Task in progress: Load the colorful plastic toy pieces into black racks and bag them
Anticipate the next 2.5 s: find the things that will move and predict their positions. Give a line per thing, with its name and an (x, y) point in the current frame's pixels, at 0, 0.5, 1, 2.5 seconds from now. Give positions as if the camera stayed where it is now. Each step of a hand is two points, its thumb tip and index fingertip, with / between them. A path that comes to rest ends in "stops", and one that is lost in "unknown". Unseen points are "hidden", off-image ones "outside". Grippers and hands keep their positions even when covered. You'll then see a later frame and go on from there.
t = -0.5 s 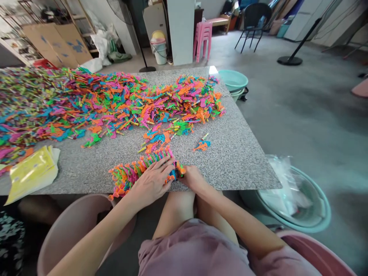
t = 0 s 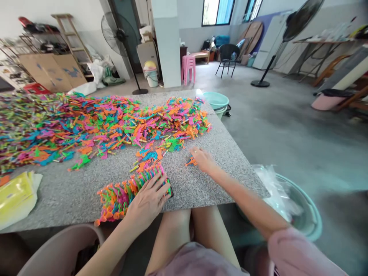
black rack filled with colorful toys: (135, 195) (143, 188) (144, 190) (180, 188)
clear plastic bag: (273, 190) (273, 190) (273, 190) (297, 199)
blue and orange toy pieces: (192, 161) (174, 170) (170, 178) hidden
left hand: (168, 195)/(171, 187) (166, 197)/(170, 189) (168, 199)/(172, 191) (217, 258)/(230, 250)
right hand: (192, 163)/(186, 159) (170, 181)/(168, 175) (168, 184)/(163, 180) (300, 205)/(302, 225)

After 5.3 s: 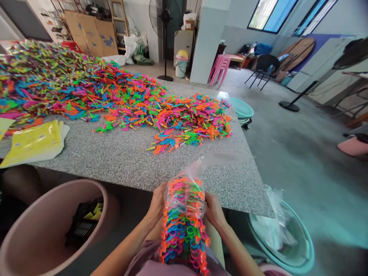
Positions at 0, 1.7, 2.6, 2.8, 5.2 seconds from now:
black rack filled with colorful toys: (184, 222) (189, 218) outside (111, 260) hidden
clear plastic bag: (189, 184) (189, 198) outside outside hidden
left hand: (173, 187)/(171, 196) (157, 257)/(165, 249) (61, 251)/(56, 274) outside unknown
right hand: (200, 199)/(198, 203) (215, 244)/(210, 243) (166, 215)/(193, 226) (130, 202)/(161, 218) outside

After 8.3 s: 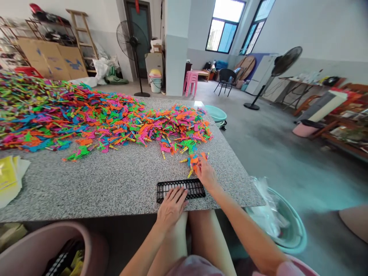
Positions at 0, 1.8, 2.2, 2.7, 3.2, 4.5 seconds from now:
black slotted plastic rack: (181, 190) (188, 189) (186, 188) stops
orange and blue toy pieces: (195, 163) (165, 188) (164, 185) stops
pink and orange toy pieces: hidden (195, 164) (195, 164) (186, 163) hidden (167, 181)
left hand: (183, 200)/(186, 190) (194, 210)/(192, 196) (197, 212)/(194, 190) stops
right hand: (197, 167)/(194, 159) (168, 198)/(164, 190) (203, 167)/(198, 163) (184, 168)/(189, 167) unknown

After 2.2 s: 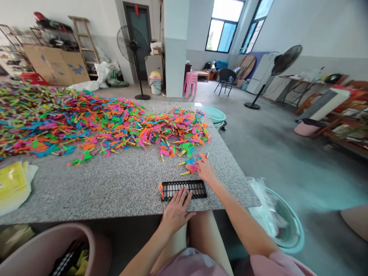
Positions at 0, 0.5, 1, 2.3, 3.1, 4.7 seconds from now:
pink and orange toy pieces: (193, 166) (184, 166) hidden (165, 184) stops
blue toy pieces: hidden (181, 155) (181, 155) (181, 155) (188, 178) (178, 181)
left hand: (194, 212)/(192, 192) (195, 213)/(192, 192) (195, 214)/(191, 195) (196, 214)/(192, 193) (167, 206)/(169, 192) (166, 194)/(169, 184)
right hand: (201, 169)/(196, 165) (182, 170)/(187, 170) unknown

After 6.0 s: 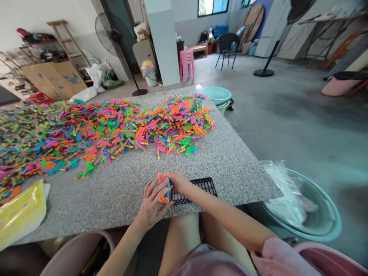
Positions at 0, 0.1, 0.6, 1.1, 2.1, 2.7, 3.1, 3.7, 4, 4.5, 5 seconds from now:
green and blue toy pieces: (189, 150) (189, 150) (189, 150) (190, 149) (186, 194) (174, 192) (170, 192) (170, 195) hidden hidden hidden
green toy pieces: hidden hidden hidden hidden hidden hidden (184, 145) (187, 156) (174, 180) (167, 182) (167, 186)
right hand: (169, 184)/(165, 182) (178, 173)/(171, 167) (181, 158)/(177, 156) (180, 157)/(177, 156) (178, 203)/(177, 203) (179, 201)/(175, 195) (184, 158)/(178, 156) (186, 168)/(187, 167) (172, 184)/(171, 182) (171, 181)/(167, 175) (195, 159)/(194, 159)

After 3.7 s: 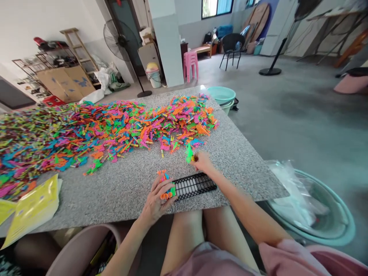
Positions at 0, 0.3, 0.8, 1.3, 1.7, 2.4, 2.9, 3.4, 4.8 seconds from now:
green toy pieces: (189, 153) (177, 176) (170, 179) (170, 182) (170, 180) (169, 178) (169, 179) (169, 178) hidden
pink and blue toy pieces: (197, 143) (197, 143) (197, 143) (196, 148) (194, 148) (181, 188) (183, 189) (172, 185) (174, 186)
blue and orange toy pieces: hidden hidden hidden hidden hidden (186, 143) (186, 143) (186, 143) (181, 172)
right hand: (189, 166)/(189, 164) (175, 181)/(174, 179) (174, 177)/(170, 172) (198, 156)/(197, 156) (201, 157)/(197, 155) (182, 196)/(180, 194) (182, 196)/(180, 194) (188, 160)/(186, 155) (178, 179)/(175, 176)

